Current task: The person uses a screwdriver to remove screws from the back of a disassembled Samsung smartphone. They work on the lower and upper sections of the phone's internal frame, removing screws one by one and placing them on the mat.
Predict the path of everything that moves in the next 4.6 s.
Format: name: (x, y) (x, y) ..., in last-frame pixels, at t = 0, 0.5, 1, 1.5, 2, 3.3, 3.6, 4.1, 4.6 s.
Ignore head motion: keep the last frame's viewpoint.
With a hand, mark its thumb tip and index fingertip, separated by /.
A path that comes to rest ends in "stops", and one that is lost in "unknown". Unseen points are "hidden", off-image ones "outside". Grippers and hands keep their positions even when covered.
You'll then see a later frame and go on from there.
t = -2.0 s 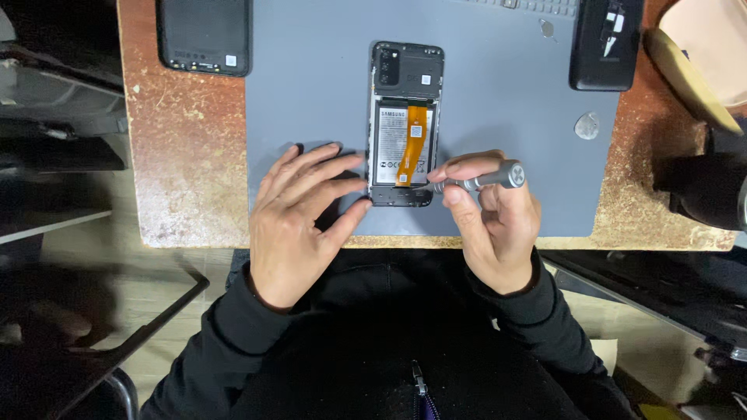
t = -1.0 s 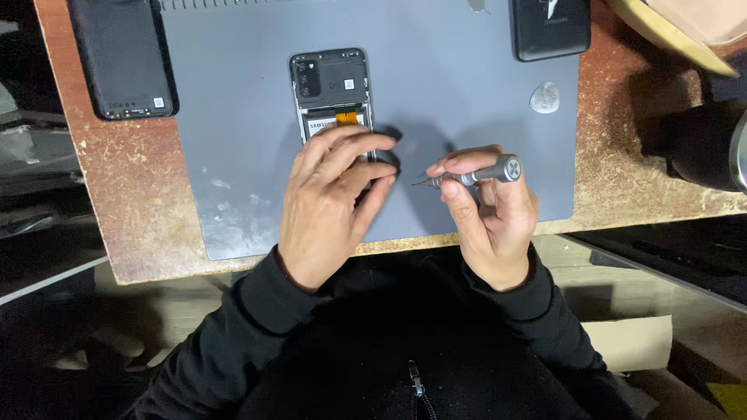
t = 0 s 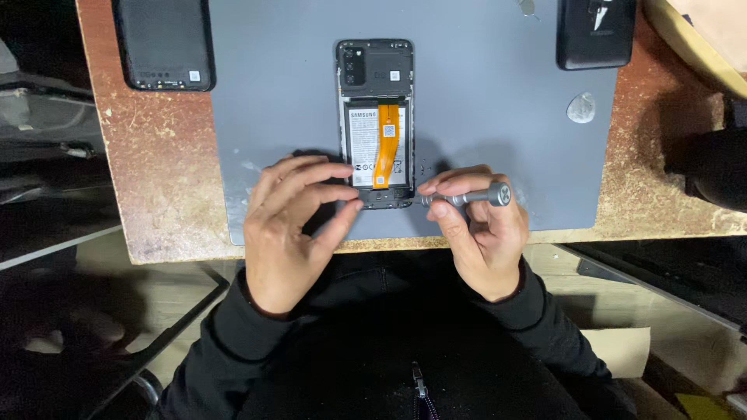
silver precision screwdriver: (462, 198) (445, 195) (439, 200) (423, 206) (413, 212) (427, 195) (465, 181) (445, 204) (432, 210)
left hand: (358, 195)/(354, 192) (371, 203)/(364, 199) (371, 204)/(366, 201) (369, 204)/(365, 200) (370, 206)/(364, 201) (369, 207)/(365, 201) (371, 205)/(365, 201) (378, 205)/(372, 199) (381, 205)/(374, 203)
right hand: (441, 200)/(450, 192) (425, 197)/(434, 189) (417, 201)/(426, 193) (406, 206)/(409, 190) (390, 216)/(395, 193) (408, 200)/(409, 181) (441, 186)/(442, 168) (427, 207)/(429, 197) (413, 213)/(415, 196)

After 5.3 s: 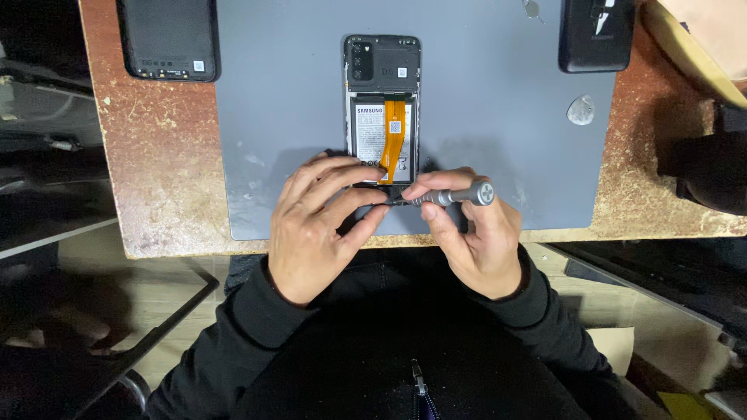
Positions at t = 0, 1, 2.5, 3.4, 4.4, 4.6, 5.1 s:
silver precision screwdriver: (446, 197) (442, 204) (448, 204) (490, 170) (499, 166) (502, 167) (520, 168)
left hand: (385, 201)/(381, 200) (386, 201)/(380, 198) (386, 201)/(380, 198) (429, 201)/(426, 179) (438, 168)/(439, 154) (441, 154)/(445, 152) (435, 145)/(438, 138)
right hand: (428, 205)/(429, 180) (425, 209)/(424, 187) (430, 211)/(429, 190) (470, 177)/(476, 151) (480, 171)/(488, 148) (484, 171)/(491, 147) (498, 173)/(508, 152)

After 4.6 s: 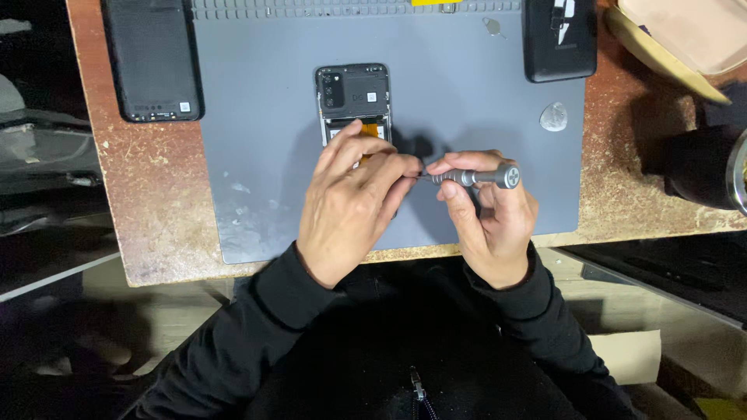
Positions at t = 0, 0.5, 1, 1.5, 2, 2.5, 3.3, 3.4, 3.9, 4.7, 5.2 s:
silver precision screwdriver: (468, 178) (485, 179) (433, 203) (409, 209) (412, 209) (413, 212) (460, 185) (460, 185) (462, 187) (474, 187) (478, 186)
left hand: (411, 169)/(413, 167) (403, 162)/(405, 155) (342, 186)/(342, 177) (327, 192)/(330, 183) (327, 192)/(330, 181) (327, 192)/(330, 183) (390, 191)/(403, 181) (393, 190)/(406, 178) (399, 190)/(405, 171) (404, 176)/(415, 159) (369, 177)/(364, 161)
right hand: (450, 183)/(456, 160) (465, 184)/(472, 163) (416, 207)/(419, 193) (392, 213)/(393, 201) (394, 213)/(396, 199) (394, 214)/(395, 203) (442, 188)/(445, 172) (442, 190)/(446, 172) (444, 191)/(450, 173) (455, 191)/(463, 176) (460, 187)/(466, 176)

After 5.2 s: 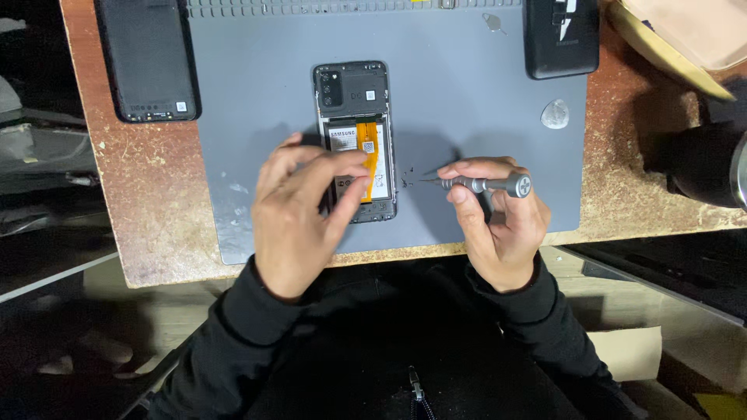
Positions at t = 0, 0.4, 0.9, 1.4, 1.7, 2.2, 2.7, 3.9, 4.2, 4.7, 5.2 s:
silver precision screwdriver: (479, 184) (469, 191) (425, 196) (429, 185) (426, 182) (427, 173) (434, 177) (499, 124) (467, 29) (416, 11) (400, 23)
left hand: (368, 176)/(362, 160) (335, 188)/(331, 175) (334, 191)/(328, 178) (334, 192)/(328, 179) (335, 192)/(329, 179) (333, 192)/(329, 179) (332, 191)/(330, 180) (314, 184)/(309, 174) (322, 85)/(322, 63) (345, 41)/(352, 38) (351, 45)/(358, 42)
right hand: (460, 186)/(466, 175) (460, 186)/(446, 183) (411, 190)/(408, 186) (413, 182)/(413, 178) (401, 184)/(411, 171) (416, 167)/(413, 163) (406, 180)/(421, 172) (478, 130)/(489, 114) (453, 38)/(454, 40) (399, 12)/(396, 9) (379, 26)/(378, 22)

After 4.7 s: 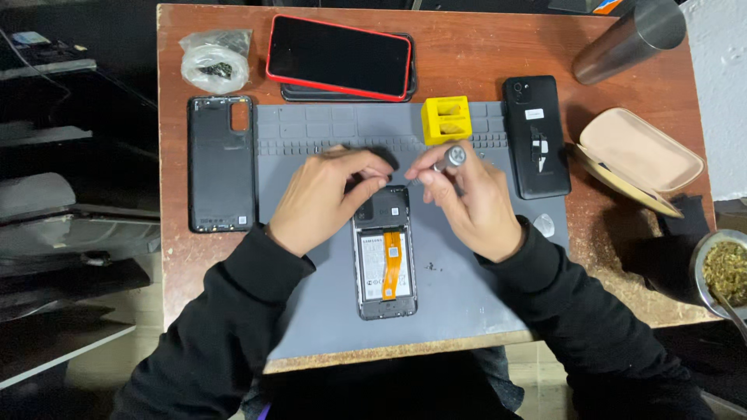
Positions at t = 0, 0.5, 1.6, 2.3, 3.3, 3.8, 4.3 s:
silver precision screwdriver: (439, 167) (428, 174) (415, 184) (413, 180) (413, 173) (412, 174) (408, 182)
right hand: (427, 168)/(423, 163) (412, 176)/(411, 172) (396, 188)/(396, 172) (392, 186)/(393, 166) (398, 180)/(397, 169) (402, 180)/(397, 168) (394, 186)/(396, 171)

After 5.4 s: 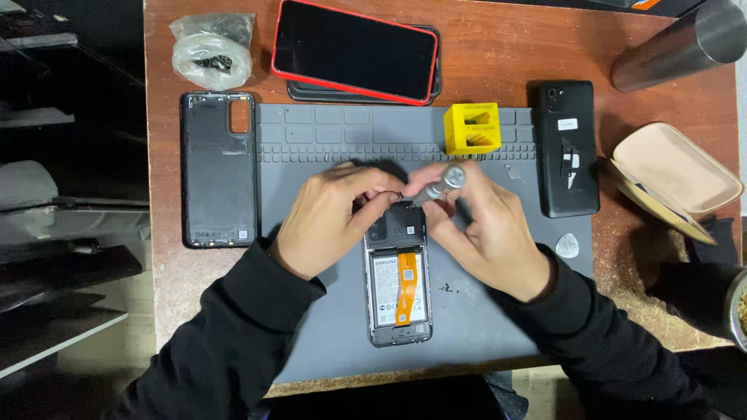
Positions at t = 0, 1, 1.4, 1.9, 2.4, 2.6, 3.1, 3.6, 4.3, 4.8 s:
silver precision screwdriver: (433, 190) (430, 192) (419, 197) (409, 206) (404, 207) (402, 200) (402, 196) (403, 211) (403, 201) (404, 198)
left hand: (394, 192)/(400, 191) (383, 181)/(390, 177) (381, 181)/(383, 183) stops
right hand: (424, 197)/(418, 174) (420, 194)/(409, 183) (406, 199)/(397, 189) (398, 208)/(392, 198) (388, 211)/(391, 196) (388, 212)/(389, 192) (388, 210)/(384, 190) (388, 207)/(380, 191) (385, 211)/(384, 193) (389, 205)/(388, 188)

